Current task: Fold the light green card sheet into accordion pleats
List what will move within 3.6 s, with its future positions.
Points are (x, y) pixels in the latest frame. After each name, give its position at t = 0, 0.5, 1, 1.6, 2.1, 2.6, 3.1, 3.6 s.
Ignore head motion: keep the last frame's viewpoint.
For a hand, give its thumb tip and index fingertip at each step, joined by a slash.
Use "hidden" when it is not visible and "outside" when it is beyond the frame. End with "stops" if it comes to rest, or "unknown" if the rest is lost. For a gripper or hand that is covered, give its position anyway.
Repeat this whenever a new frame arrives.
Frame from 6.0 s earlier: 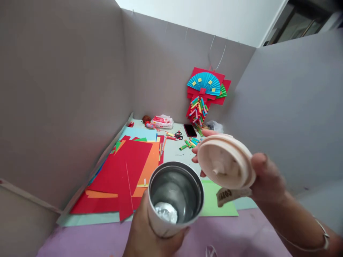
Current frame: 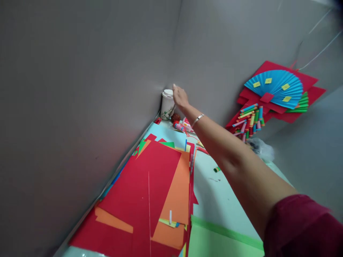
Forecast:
light green card sheet: (226, 243) (226, 243) (226, 243) (226, 243) (223, 253) outside (238, 240) (228, 239)
right hand: (172, 86)/(170, 91) (212, 166)/(196, 171) unknown

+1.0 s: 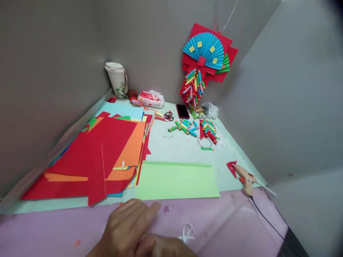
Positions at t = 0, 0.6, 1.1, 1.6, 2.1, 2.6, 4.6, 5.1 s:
light green card sheet: (178, 181) (178, 181) (175, 182) (175, 184) (180, 168) (177, 172) stops
left hand: (152, 233)/(161, 208) (161, 179)/(164, 173) (158, 165)/(159, 164) (160, 165)/(158, 168) (160, 159)/(162, 159) (151, 193)/(162, 189) (169, 190)/(173, 188) (169, 190)/(174, 188)
right hand: outside (191, 173)/(196, 181) (193, 168)/(191, 163) (193, 169)/(191, 167) (201, 160)/(199, 159) (203, 184)/(196, 180) unknown

